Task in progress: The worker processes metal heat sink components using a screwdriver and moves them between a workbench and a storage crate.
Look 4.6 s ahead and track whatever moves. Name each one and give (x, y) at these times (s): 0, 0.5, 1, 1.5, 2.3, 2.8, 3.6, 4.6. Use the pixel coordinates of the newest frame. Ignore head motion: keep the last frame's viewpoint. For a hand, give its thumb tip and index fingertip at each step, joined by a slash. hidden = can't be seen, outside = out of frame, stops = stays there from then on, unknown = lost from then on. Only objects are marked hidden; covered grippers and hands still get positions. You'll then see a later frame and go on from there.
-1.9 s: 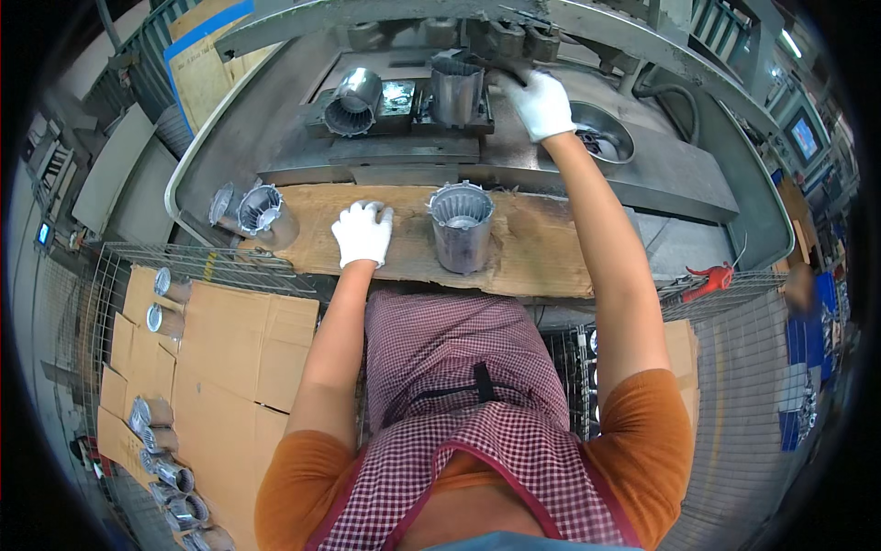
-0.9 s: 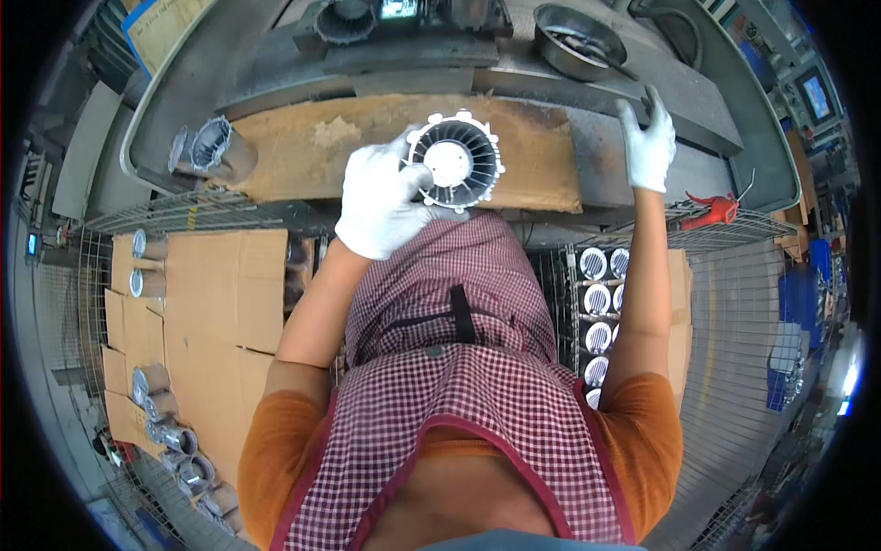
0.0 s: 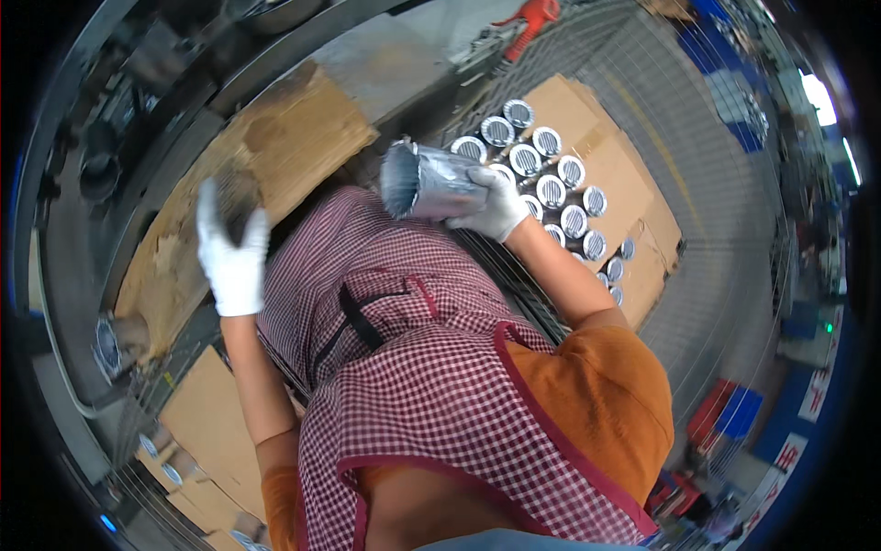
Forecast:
cylindrical metal heat sink: (429, 183) (630, 200) (613, 240) hidden hidden hidden hidden hidden
cylindrical metal heat sink: (121, 342) (121, 342) (121, 342) (121, 342) (114, 332) (116, 295) (123, 288) (123, 288)
left hand: (264, 208)/(211, 183) (220, 206)/(206, 198) (212, 205)/(200, 197) (236, 203)/(224, 199) (115, 269)/(120, 288) (131, 273)/(124, 281) (204, 216)/(184, 208) (191, 222)/(183, 224)
right hand: (472, 167)/(442, 165) (621, 194)/(652, 197) (604, 235)/(610, 234) (534, 47)/(553, 23) outside/(473, 8) outside/(472, 6) outside outside

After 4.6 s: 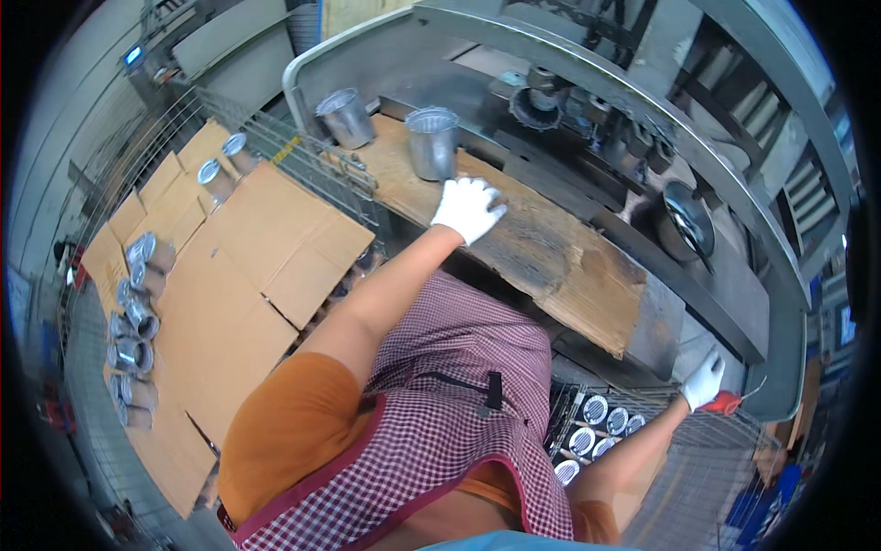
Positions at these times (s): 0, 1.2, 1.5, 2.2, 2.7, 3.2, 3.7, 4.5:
left hand: (502, 209)/(493, 196) (501, 198)/(495, 163) (497, 209)/(494, 176) (500, 199)/(496, 162) (503, 197)/(495, 165) (502, 201)/(496, 170) (503, 200)/(497, 165) (503, 207)/(492, 197)

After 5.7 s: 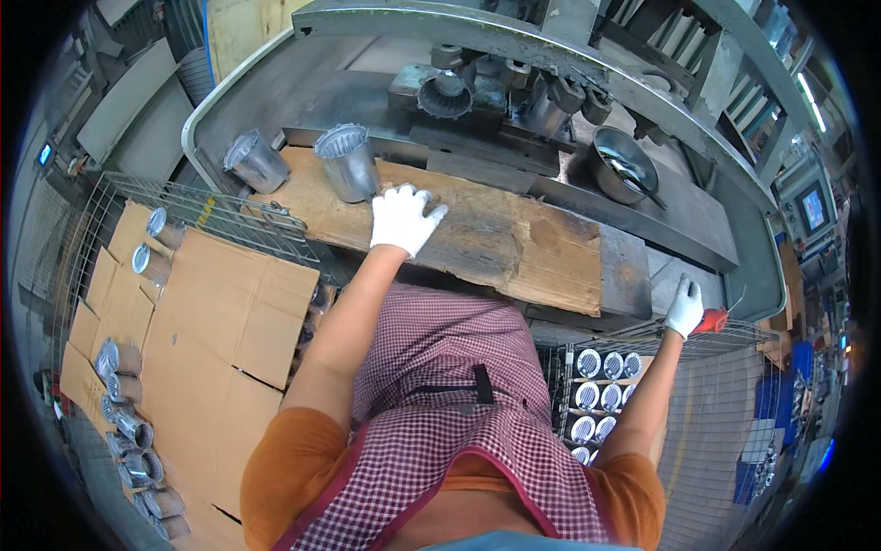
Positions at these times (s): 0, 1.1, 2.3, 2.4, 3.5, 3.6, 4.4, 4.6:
cylindrical metal heat sink: (549, 107) (549, 121) (494, 224) stops
cylindrical metal heat sink: (446, 91) (446, 91) (513, 88) (509, 87) (509, 97) stops
cylindrical metal heat sink: (348, 163) (348, 163) (348, 163) (348, 163) (355, 169) (363, 138) (396, 77) (401, 81)
left hand: (444, 211)/(426, 200) (442, 194)/(432, 185) (477, 93)/(465, 83) (456, 90)/(443, 82) (343, 141)/(347, 147) (349, 126)/(359, 123) (434, 98)/(403, 90) (432, 114)/(399, 102)
right hand: (685, 275)/(685, 282) (543, 113)/(555, 118) (495, 125)/(512, 130) (494, 124)/(510, 130) (530, 137)/(540, 138) (575, 168)/(581, 167) (679, 276)/(682, 279) (702, 288)/(723, 295)

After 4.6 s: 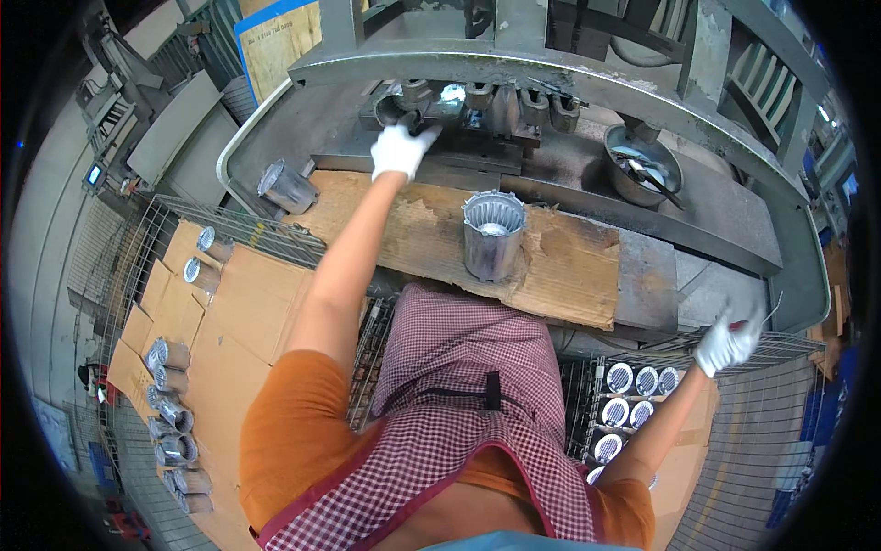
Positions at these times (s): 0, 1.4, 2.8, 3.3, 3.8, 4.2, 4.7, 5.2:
cylindrical metal heat sink: (493, 236) (546, 266) (546, 282) (478, 236) stops
red air blow gun: (739, 331) (581, 325) (637, 333) (746, 332) (735, 341) stops
dark-handled brush: (658, 186) (658, 186) (658, 186) (658, 186) (663, 191) (579, 117) (610, 83) (661, 178)
left hand: (441, 132)/(413, 123) (550, 285)/(560, 251) (551, 297)/(566, 272) (467, 232)/(445, 194) (421, 205)/(405, 188) (427, 208)/(416, 198) (422, 206)/(418, 201) (415, 203)/(411, 196)
right hand: (734, 301)/(758, 308) (558, 334)/(581, 331) (621, 343)/(632, 335) (741, 319)/(754, 333) (669, 207)/(698, 196) (599, 144)/(604, 131) (617, 93)/(626, 96) (664, 180)/(677, 184)

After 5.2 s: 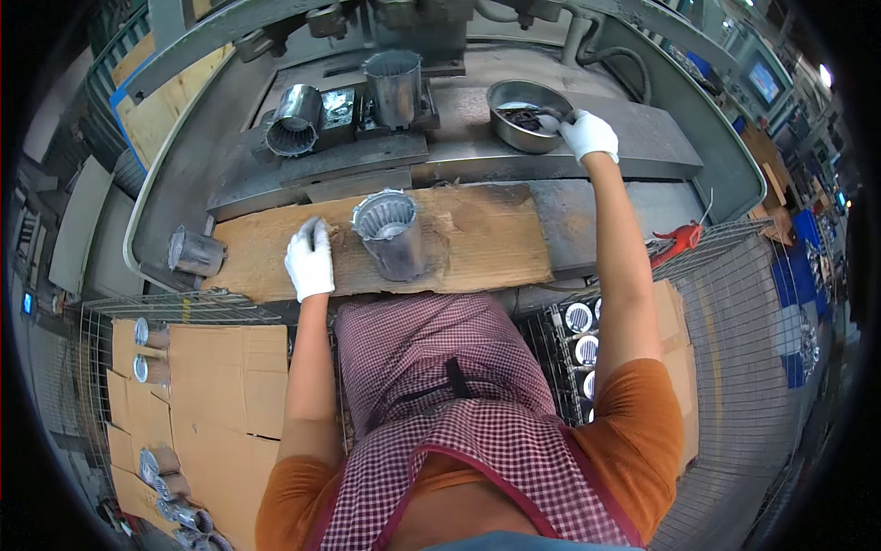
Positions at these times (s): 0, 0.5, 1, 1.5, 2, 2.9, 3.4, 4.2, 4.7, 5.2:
cylindrical metal heat sink: (391, 236) (395, 235) (500, 307) (620, 358) (647, 458) hidden hidden hidden hidden hidden
cylindrical metal heat sink: (195, 252) (195, 252) (195, 252) (195, 252) (195, 252) (195, 252) (195, 252) (319, 213) (331, 226) (331, 226)
left hand: (319, 225)/(313, 219) (411, 273)/(379, 257) (493, 359)/(474, 320) (434, 254)/(414, 215) (417, 240)/(403, 215) (428, 250)/(416, 233) (288, 210)/(262, 198) (356, 205)/(341, 203) (190, 469)/(196, 455) (200, 533)/(194, 522)
right hand: (557, 120)/(571, 120) (574, 163)/(594, 146) (571, 285)/(517, 266) (629, 365)/(626, 354) (652, 450)/(659, 464) (672, 316)/(690, 306) (639, 200)/(639, 203) (644, 186)/(650, 183) (642, 218)/(658, 214) (627, 254)/(642, 254)

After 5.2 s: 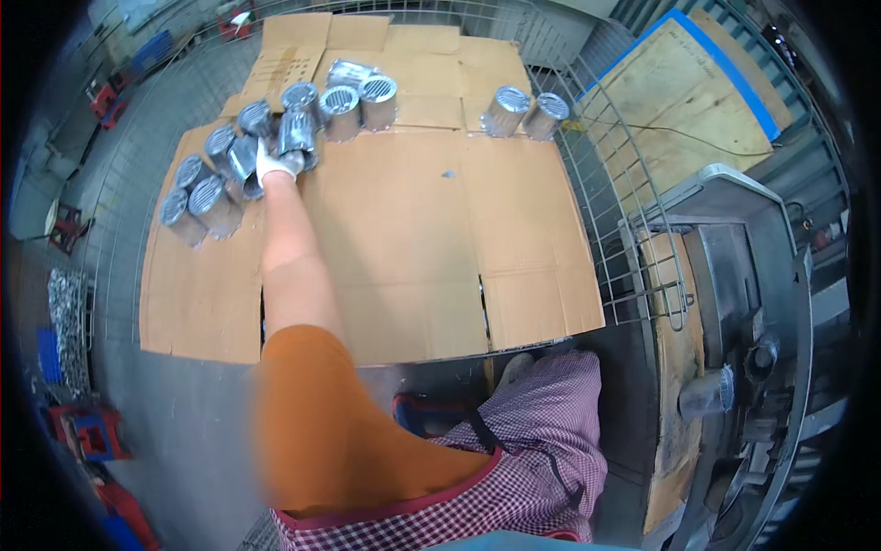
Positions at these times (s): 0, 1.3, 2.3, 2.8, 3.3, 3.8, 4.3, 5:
cylindrical metal heat sink: (296, 139) (751, 252) (701, 266) (696, 298) (697, 289) stops
cylindrical metal heat sink: (248, 165) (706, 269) (679, 237) stops
left hand: (258, 140)/(271, 131) (712, 213)/(712, 195) (705, 254)/(704, 238) (704, 286)/(704, 271) (678, 338)/(677, 332) (678, 336)/(680, 328) (678, 351)/(672, 345) (677, 340)/(683, 330)

